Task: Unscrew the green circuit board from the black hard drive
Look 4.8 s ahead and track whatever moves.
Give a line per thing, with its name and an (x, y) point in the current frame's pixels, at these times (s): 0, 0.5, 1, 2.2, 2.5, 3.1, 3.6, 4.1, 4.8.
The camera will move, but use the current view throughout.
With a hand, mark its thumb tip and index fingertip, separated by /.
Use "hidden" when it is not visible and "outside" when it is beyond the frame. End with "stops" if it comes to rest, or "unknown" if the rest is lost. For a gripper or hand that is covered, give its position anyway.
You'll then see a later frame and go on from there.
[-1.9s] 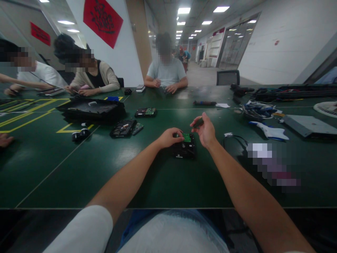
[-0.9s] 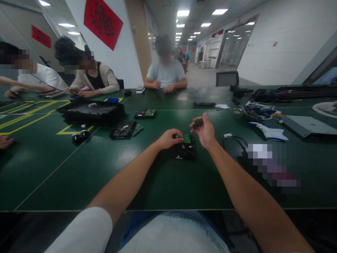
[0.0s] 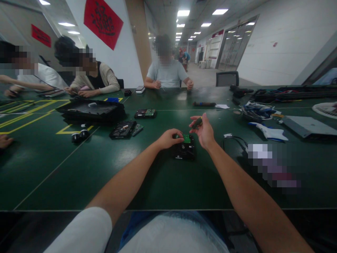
right hand: (206, 113)/(193, 118) (199, 115)/(193, 120) (203, 113)/(192, 120) (201, 114)/(192, 119) (204, 114)/(195, 119) (199, 115)/(195, 119) (203, 114)/(193, 120) (198, 116)/(194, 120) (197, 116)/(194, 120)

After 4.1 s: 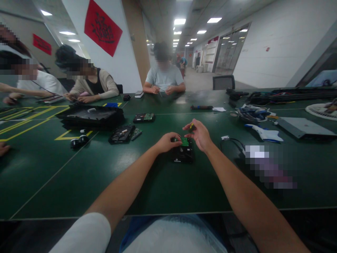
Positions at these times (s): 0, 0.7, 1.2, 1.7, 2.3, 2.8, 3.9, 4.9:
right hand: (194, 119)/(191, 124) (193, 120)/(191, 123) (198, 118)/(191, 123) (193, 120)/(190, 124) (201, 117)/(190, 123) (197, 119)/(191, 124) (195, 120)/(192, 125) (191, 126)/(197, 113)

